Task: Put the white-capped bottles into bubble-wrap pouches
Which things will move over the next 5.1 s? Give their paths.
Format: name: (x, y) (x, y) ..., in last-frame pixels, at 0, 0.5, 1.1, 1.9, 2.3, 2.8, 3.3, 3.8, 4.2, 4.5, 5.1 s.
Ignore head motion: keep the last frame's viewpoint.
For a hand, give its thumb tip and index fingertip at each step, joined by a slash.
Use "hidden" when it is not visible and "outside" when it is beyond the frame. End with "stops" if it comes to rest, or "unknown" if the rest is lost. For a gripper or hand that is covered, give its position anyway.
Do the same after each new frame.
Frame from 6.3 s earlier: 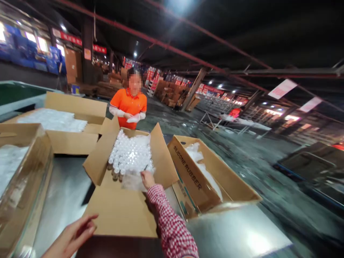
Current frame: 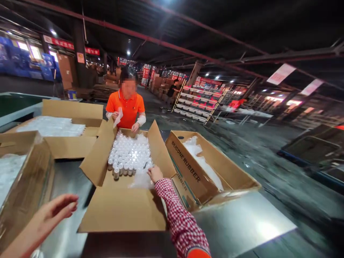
clear bubble-wrap pouch: (141, 179) (129, 191) (109, 203) (97, 224) (101, 230) (100, 220) (98, 213) (97, 211) (99, 211) (101, 226) (101, 200)
small white-capped bottle: hidden hidden hidden hidden hidden hidden hidden (126, 166) (102, 200) (100, 222) (96, 209)
left hand: (84, 205)/(84, 201) (118, 186)/(112, 176) (107, 191)/(106, 191) (96, 206)/(89, 195) (93, 209)/(93, 195) unknown
right hand: (147, 171)/(147, 172) (145, 175)/(143, 182) (109, 209)/(109, 199) (104, 228)/(110, 221) (105, 214)/(108, 221) (121, 180)/(122, 181) (139, 174)/(139, 173) (133, 165)/(136, 159) (107, 206)/(102, 193) (103, 209)/(96, 204) (103, 210)/(103, 207)

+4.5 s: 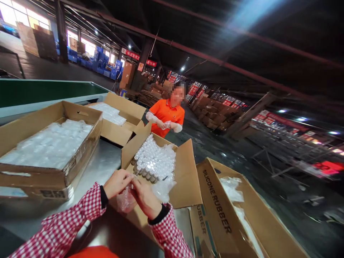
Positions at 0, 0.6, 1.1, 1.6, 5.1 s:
clear bubble-wrap pouch: (126, 199) (136, 179) (138, 174) (145, 179) hidden
small white-capped bottle: (127, 196) (130, 183) (138, 177) (145, 183) hidden
left hand: (134, 174)/(128, 185) (133, 162)/(126, 173) (135, 159)/(128, 166) (145, 163)/(141, 170) (129, 191)/(128, 187)
right hand: (131, 188)/(127, 181) (134, 188)/(133, 186) (146, 173)/(146, 174) (154, 193)/(160, 165) (172, 172)/(170, 175)

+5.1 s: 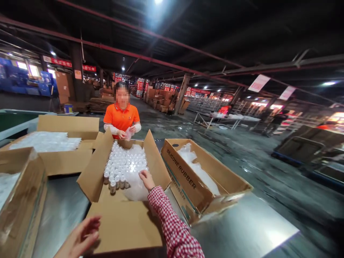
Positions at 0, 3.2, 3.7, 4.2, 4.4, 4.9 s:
clear bubble-wrap pouch: (135, 188) hidden (74, 228) (76, 252) outside outside
small white-capped bottle: (113, 188) (108, 188) (72, 208) (80, 248) (74, 254) outside
right hand: (140, 172)/(139, 176) (111, 187)/(109, 182) (91, 209)/(82, 193) (79, 253)/(73, 241) (75, 257)/(66, 244) outside

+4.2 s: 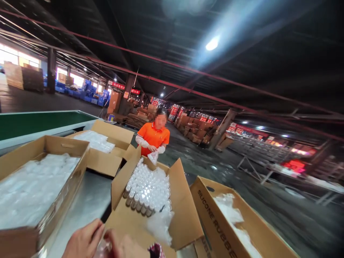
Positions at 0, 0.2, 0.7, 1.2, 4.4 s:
clear bubble-wrap pouch: (103, 250) outside (91, 250) (104, 229) hidden
small white-capped bottle: (105, 249) (101, 250) (89, 256) (95, 246) hidden
left hand: (105, 225)/(103, 238) (106, 225)/(104, 239) (99, 217)/(96, 229) (104, 207)/(100, 215) (126, 201)/(129, 194)
right hand: (103, 254)/(101, 237) (101, 256)/(97, 236) outside/(87, 253) (136, 242)/(142, 202) (161, 192)/(157, 195)

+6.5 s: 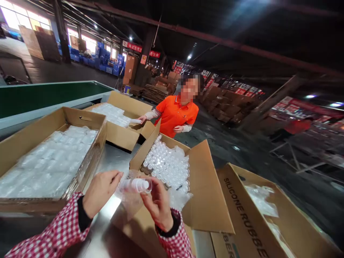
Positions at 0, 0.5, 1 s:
clear bubble-wrap pouch: (131, 197) (123, 223) (127, 214)
small white-capped bottle: (135, 186) (123, 219) (123, 217)
left hand: (124, 174)/(116, 186) (128, 189)/(123, 203) (112, 199)/(115, 205)
right hand: (143, 193)/(145, 179) (131, 209)/(124, 201) (115, 217)/(117, 200)

